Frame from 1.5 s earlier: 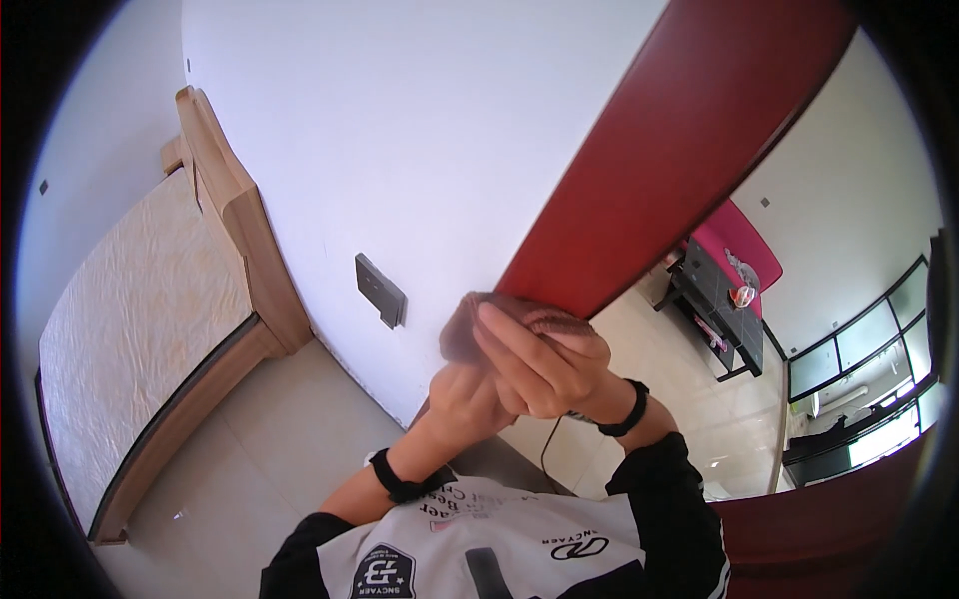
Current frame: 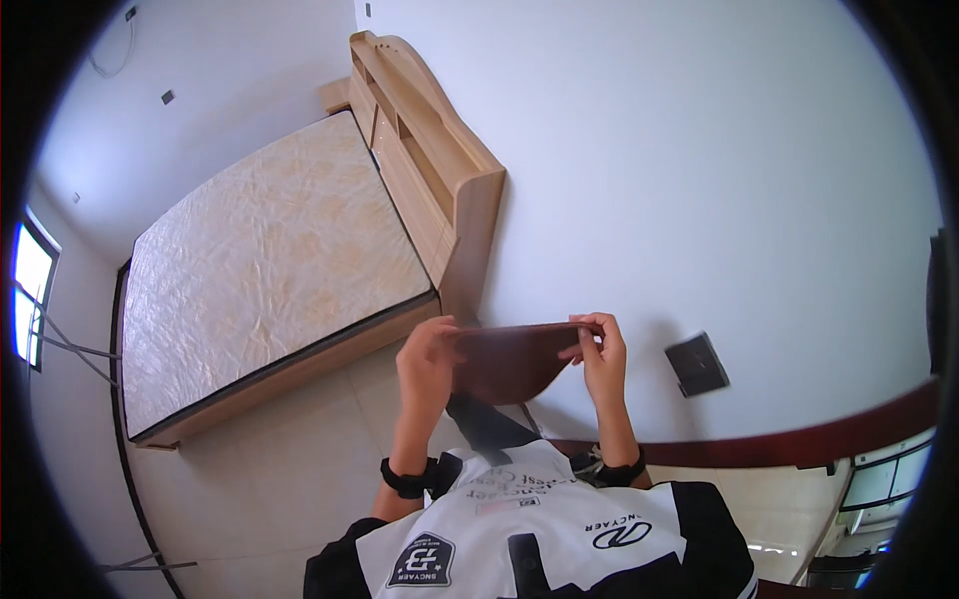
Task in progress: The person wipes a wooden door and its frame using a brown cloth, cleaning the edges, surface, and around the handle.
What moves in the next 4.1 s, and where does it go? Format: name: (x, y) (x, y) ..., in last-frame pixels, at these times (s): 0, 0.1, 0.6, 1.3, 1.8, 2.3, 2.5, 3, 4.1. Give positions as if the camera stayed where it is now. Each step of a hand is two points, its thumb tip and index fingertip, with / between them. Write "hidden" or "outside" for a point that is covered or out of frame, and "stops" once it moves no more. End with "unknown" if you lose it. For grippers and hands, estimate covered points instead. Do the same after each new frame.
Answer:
brown cloth: (512, 356) (507, 327) (452, 187) (453, 245) (437, 523) outside outside outside hidden
left hand: (446, 337)/(451, 326) (447, 309)/(452, 300) (430, 186)/(432, 184) (434, 237)/(435, 237) (443, 490)/(451, 494) outside outside outside unknown
right hand: (582, 327)/(580, 322) (572, 289)/(570, 282) (473, 178)/(474, 165) (450, 270)/(463, 256) (426, 537)/(448, 551) outside outside outside unknown

